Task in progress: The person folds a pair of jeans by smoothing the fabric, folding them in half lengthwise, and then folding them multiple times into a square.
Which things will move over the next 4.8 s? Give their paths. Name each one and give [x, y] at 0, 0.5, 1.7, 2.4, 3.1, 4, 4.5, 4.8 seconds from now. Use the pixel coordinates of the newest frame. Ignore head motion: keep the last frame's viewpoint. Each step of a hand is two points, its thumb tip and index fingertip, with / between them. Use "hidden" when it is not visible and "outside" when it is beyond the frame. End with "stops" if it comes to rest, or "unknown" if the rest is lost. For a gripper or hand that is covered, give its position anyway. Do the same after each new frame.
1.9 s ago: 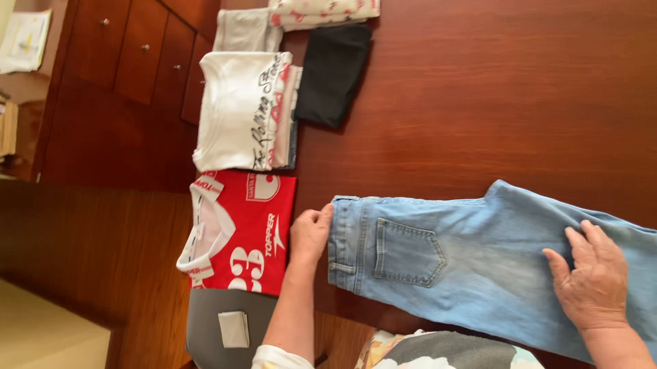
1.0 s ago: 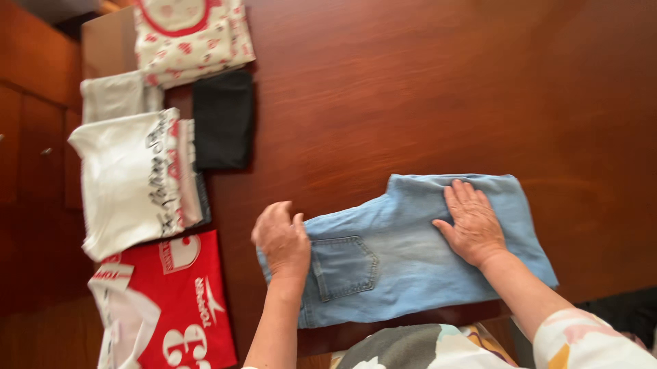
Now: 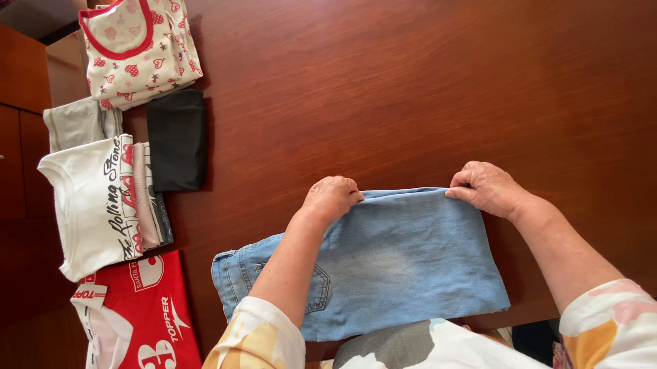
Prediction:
light blue jeans: [368, 264] [368, 263] [361, 263] [361, 263] [361, 263] [351, 268] [333, 193] [358, 221]
left hand: [361, 196]/[355, 200] [367, 196]/[369, 191] [384, 247]/[368, 215] [327, 291]/[305, 267] [235, 305]/[209, 295] [247, 270]/[238, 262] [229, 252]/[238, 255] [267, 281]/[279, 278]
right hand: [448, 194]/[456, 198] [433, 197]/[439, 185] [450, 229]/[472, 196] [388, 274]/[384, 240] [446, 239]/[448, 211] [449, 214]/[446, 210] [487, 199]/[479, 201] [484, 243]/[472, 250]

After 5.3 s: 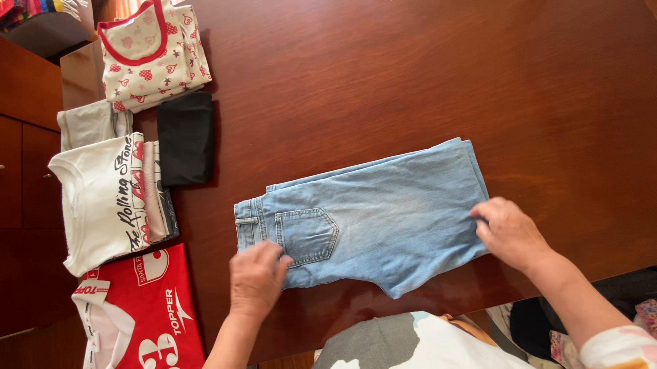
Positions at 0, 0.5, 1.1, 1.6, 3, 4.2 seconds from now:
light blue jeans: [368, 220] [376, 223] [370, 225] [347, 236] [354, 242] [368, 234]
left hand: [288, 260]/[275, 249] [259, 218]/[236, 204] [275, 273]/[275, 275] [267, 293]/[269, 297] [282, 305]/[287, 296] [263, 268]/[264, 265]
right hand: [481, 225]/[473, 217] [452, 168]/[470, 154] [373, 165]/[375, 149] [294, 221]/[291, 209] [313, 257]/[316, 255] [421, 179]/[422, 176]

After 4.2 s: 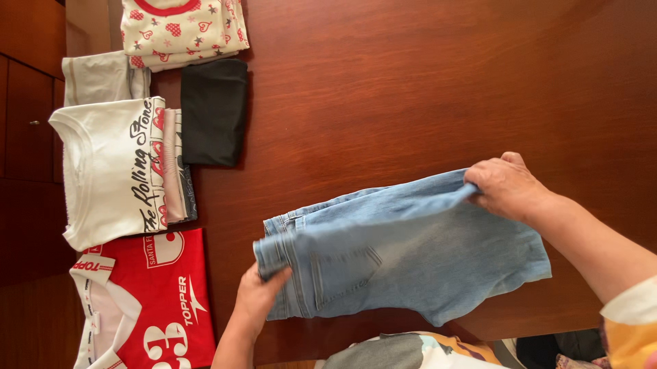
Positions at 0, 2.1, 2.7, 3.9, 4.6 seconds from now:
light blue jeans: [411, 251] [437, 218] [433, 227] [439, 223] [433, 223]
left hand: [291, 273]/[291, 269] [383, 333]/[385, 331] [324, 201]/[310, 202] [325, 192]/[305, 194] [364, 200]/[344, 175]

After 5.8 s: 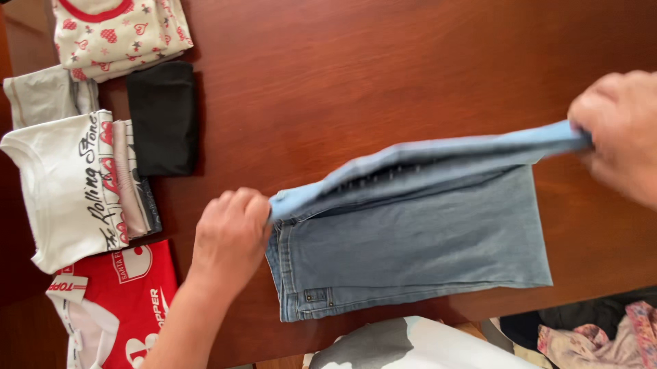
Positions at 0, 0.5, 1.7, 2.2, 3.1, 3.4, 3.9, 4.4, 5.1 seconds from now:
light blue jeans: [416, 210] [404, 244] [401, 222] [397, 231] [397, 231] [396, 229] [391, 227] [406, 225] [406, 225]
left hand: [260, 210]/[260, 222] [303, 303]/[319, 304] [290, 305]/[303, 314] [342, 247]/[342, 233] [370, 224]/[351, 193] [360, 182]/[346, 184] [358, 179]/[341, 193] [410, 203]/[398, 171] [417, 191]/[404, 162]
right hand: [581, 146]/[581, 133] [536, 281]/[523, 272] [529, 254]/[511, 234] [464, 244]/[457, 220] [467, 169]/[480, 143] [456, 136]/[471, 140] [426, 126]/[445, 142] [392, 196]/[394, 164] [494, 144]/[499, 125]

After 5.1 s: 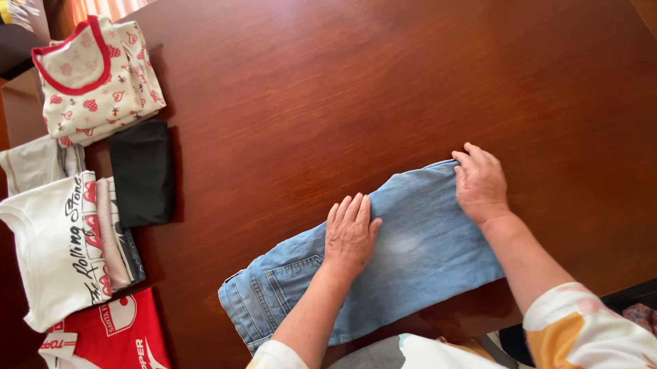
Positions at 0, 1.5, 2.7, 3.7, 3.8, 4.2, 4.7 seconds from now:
light blue jeans: [372, 258] [372, 258] [372, 258] [376, 261] [369, 263] [364, 270] [379, 262]
left hand: [383, 220]/[369, 195] [442, 244]/[429, 202] [285, 297]/[250, 289] [266, 299]/[264, 311] [265, 300]/[263, 313] [243, 293]/[230, 288] [318, 269]/[301, 242]
right hand: [452, 168]/[453, 150] [439, 244]/[455, 208] [403, 214]/[402, 182] [298, 346]/[278, 288] [297, 346]/[277, 289] [298, 326]/[287, 278] [317, 275]/[304, 247]

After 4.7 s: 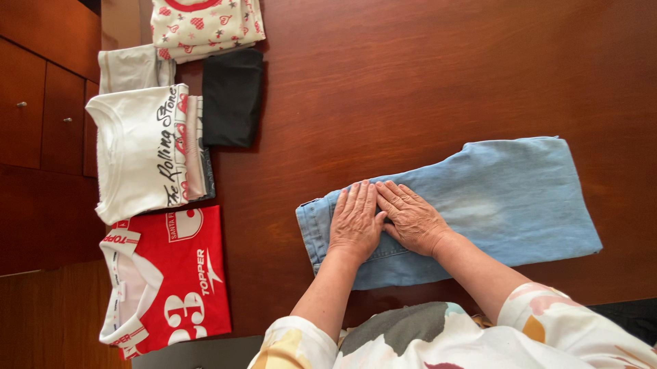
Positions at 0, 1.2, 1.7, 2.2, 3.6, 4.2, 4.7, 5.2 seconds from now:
light blue jeans: [450, 217] [438, 215] [437, 215] [444, 215] [435, 214] [467, 203] [476, 201] [451, 201]
left hand: [386, 215]/[373, 187] [302, 247]/[307, 266] [303, 245]/[296, 254] [432, 253]/[422, 222] [454, 165]/[454, 162] [545, 137]/[523, 145] [557, 140]/[540, 146] [515, 126]/[507, 112]
right hand: [380, 222]/[375, 193] [556, 186]/[574, 201] [554, 187]/[575, 188] [427, 238]/[429, 207] [537, 178]/[550, 172] [551, 170]/[555, 165] [560, 162]/[559, 155] [550, 196]/[570, 179]

